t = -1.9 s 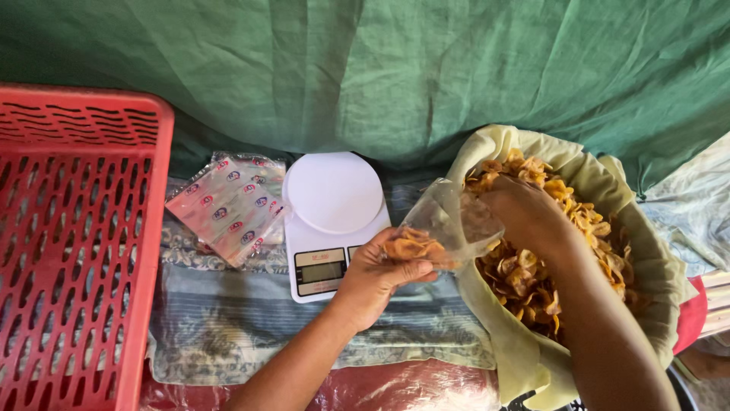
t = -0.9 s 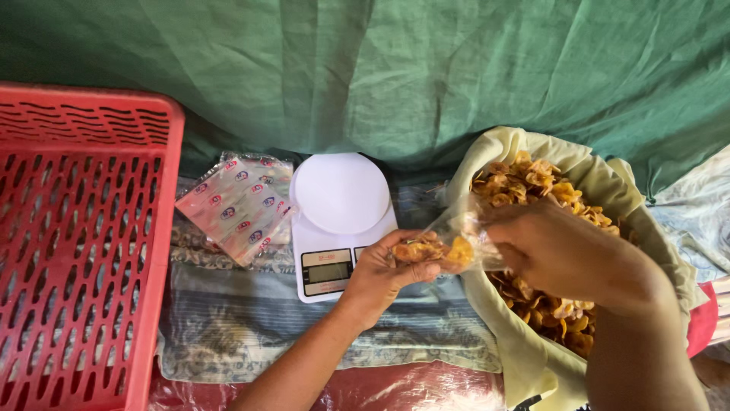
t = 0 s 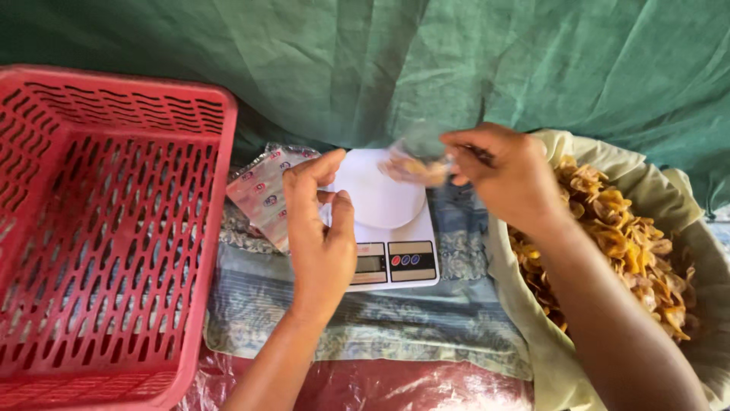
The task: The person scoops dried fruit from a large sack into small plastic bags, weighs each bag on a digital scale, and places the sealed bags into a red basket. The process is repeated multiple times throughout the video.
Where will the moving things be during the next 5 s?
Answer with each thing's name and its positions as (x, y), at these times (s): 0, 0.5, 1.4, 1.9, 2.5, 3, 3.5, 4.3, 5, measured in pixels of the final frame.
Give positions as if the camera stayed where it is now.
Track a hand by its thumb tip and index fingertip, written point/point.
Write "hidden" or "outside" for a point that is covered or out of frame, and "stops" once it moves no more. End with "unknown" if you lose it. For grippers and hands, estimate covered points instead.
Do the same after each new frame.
clear plastic bag of dried fruit chips: (417, 160) (437, 167) (444, 163) (448, 161) (449, 158) (419, 163) (408, 161) (385, 196) (386, 197)
left hand: (345, 197)/(340, 157) (387, 272)/(390, 268) (378, 251)/(394, 223) (367, 167)/(360, 153) (390, 156)/(388, 157) (341, 169)/(345, 133) (329, 189)/(336, 151) (323, 194)/(330, 165) (324, 196)/(336, 171)
right hand: (455, 158)/(444, 143) (462, 159)/(455, 142) (469, 150)/(463, 136) (475, 146)/(468, 130) (476, 143)/(470, 129) (449, 153)/(442, 137) (435, 155)/(430, 140) (416, 208)/(401, 193) (444, 205)/(441, 194)

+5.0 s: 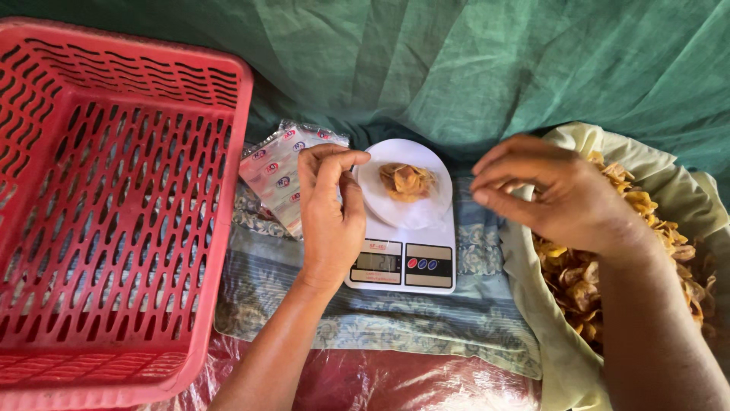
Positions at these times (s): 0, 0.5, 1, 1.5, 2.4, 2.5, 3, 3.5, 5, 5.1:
left hand: (348, 183)/(363, 158) (354, 178)/(366, 157) (386, 182)/(393, 172) (397, 191)/(401, 176) (424, 228)/(403, 194) (415, 225)/(401, 201) (416, 209)/(391, 211) (393, 182)/(372, 196) (389, 181)/(376, 175) (389, 181)/(377, 176)
right hand: (478, 202)/(475, 189) (502, 175)/(514, 163) (566, 209)/(574, 182) (577, 191)/(582, 172) (440, 236)/(442, 226) (436, 232)/(438, 226) (481, 221)/(454, 208) (547, 216)/(557, 206) (512, 201)/(499, 168) (509, 200)/(497, 169)

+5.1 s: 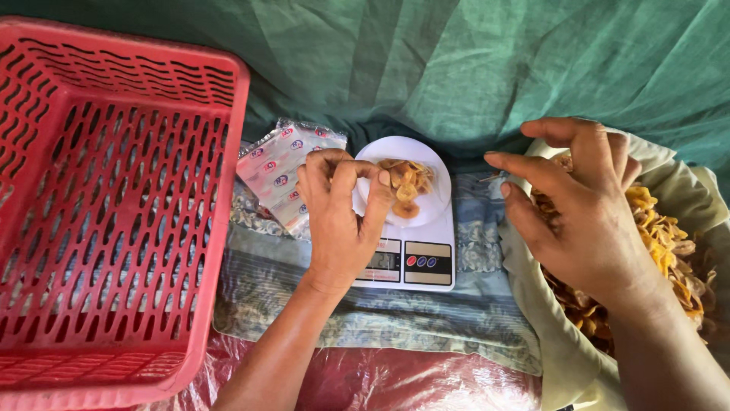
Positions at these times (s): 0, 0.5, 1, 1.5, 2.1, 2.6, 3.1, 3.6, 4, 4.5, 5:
clear plastic bag of dried fruit chips: (408, 187) (408, 187) (408, 187) (408, 187) (408, 187) (408, 187) (408, 187) (408, 187) (408, 187) (408, 187) (470, 244)
round yellow dried fruit chip: hidden hidden hidden hidden hidden (476, 188) (529, 162) (522, 158) hidden hidden hidden
left hand: (387, 179)/(374, 173) (386, 177)/(372, 173) (387, 176)/(374, 173) (380, 175)/(369, 172) (383, 177)/(373, 172) (380, 177)/(370, 171) (383, 176)/(371, 172) (383, 176)/(371, 172) (401, 219)/(428, 210) (401, 232)/(406, 220) (438, 242)/(416, 228)
right hand: (507, 197)/(494, 165) (489, 200)/(481, 177) (522, 194)/(521, 174) (440, 233)/(434, 220) (420, 209)/(421, 199) (488, 207)/(497, 215) (551, 179)/(563, 190) (544, 175)/(555, 184) (622, 199)/(628, 189) (476, 219)/(460, 215) (511, 243)/(513, 230)

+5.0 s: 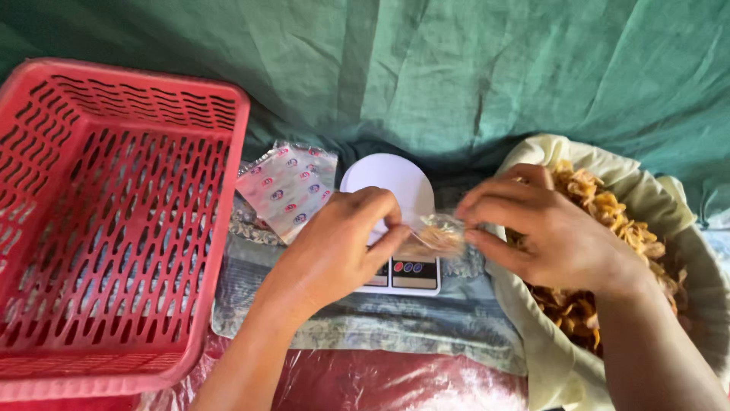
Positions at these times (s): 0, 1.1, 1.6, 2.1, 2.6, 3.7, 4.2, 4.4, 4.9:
clear plastic bag of dried fruit chips: (435, 234) (418, 204) (408, 202) (409, 198) (428, 197) (406, 201) (399, 196) (387, 203) (206, 77)
left hand: (406, 233)/(387, 221) (396, 192)/(399, 187) (371, 184)/(373, 182) (381, 190)/(383, 184) (418, 241)/(392, 164) (378, 189)/(382, 182) (371, 184)/(371, 184) (364, 177)/(362, 177) (307, 189)/(287, 180)
right hand: (470, 233)/(470, 221) (456, 189)/(451, 167) (447, 181)/(442, 179) (444, 185)/(441, 182) (454, 178)/(454, 178) (453, 184)/(452, 176) (442, 192)/(437, 175) (422, 194)/(413, 189) (256, 63)/(251, 58)

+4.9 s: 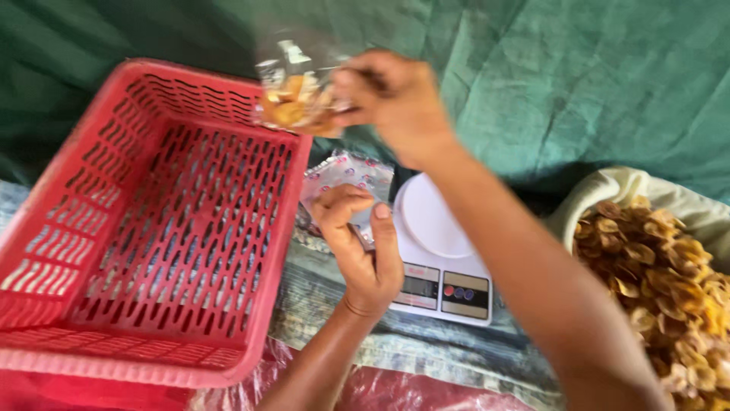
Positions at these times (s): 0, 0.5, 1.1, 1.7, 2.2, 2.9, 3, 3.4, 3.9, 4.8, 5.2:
clear plastic bag of dried fruit chips: (297, 91) (278, 124) (277, 133) (282, 138) stops
small clear plastic bag: hidden hidden hidden hidden hidden (397, 201) (418, 188) (417, 207) (466, 181) (452, 194) (471, 238)
left hand: (383, 211)/(366, 202) (352, 186)/(344, 180) (357, 187)/(350, 180) (340, 185)/(330, 179) (354, 196)/(354, 171) (403, 216)/(389, 178) (409, 209)/(405, 192) (420, 205)/(395, 158) (427, 206)/(434, 206) (442, 212)/(421, 229) (473, 227)/(440, 251)
right hand: (343, 80)/(338, 74) (294, 111)/(294, 101) (291, 113)/(287, 107) (388, 234)/(357, 206) (382, 226)/(369, 219) (409, 189)/(407, 185) (428, 168)/(427, 167) (416, 227)/(415, 216) (507, 173)/(505, 179) (505, 186)/(519, 163) (479, 241)/(488, 224)

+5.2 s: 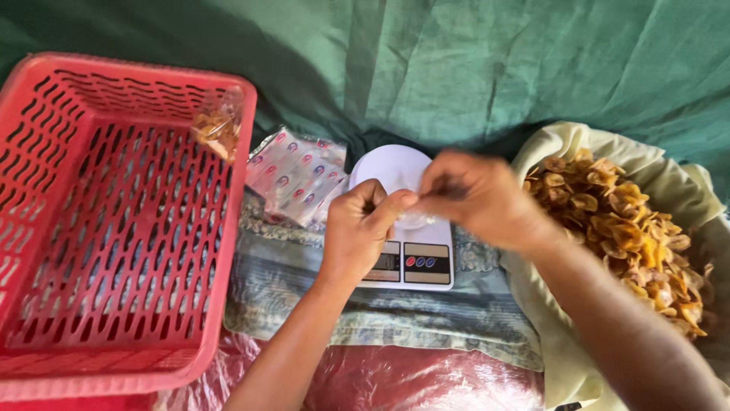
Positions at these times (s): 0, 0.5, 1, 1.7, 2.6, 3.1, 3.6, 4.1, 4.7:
small clear plastic bag: (411, 205) (439, 208) (491, 208) (501, 224) (508, 248) (510, 246) (508, 246) (502, 251) (518, 248)
left hand: (410, 194)/(383, 222) (412, 215)/(408, 181) (514, 251)/(463, 164) (494, 247)/(490, 214) (503, 274)/(504, 236) (503, 268)/(506, 244) (493, 268)/(492, 244) (501, 273)/(498, 245) (492, 245)/(498, 221)
right hand: (418, 207)/(425, 190) (468, 206)/(479, 191) (517, 216)/(525, 220) (528, 216)/(544, 207) (532, 254)/(495, 223) (547, 242)/(515, 216) (573, 229)/(582, 226) (538, 254)/(540, 237) (541, 249)/(526, 240)

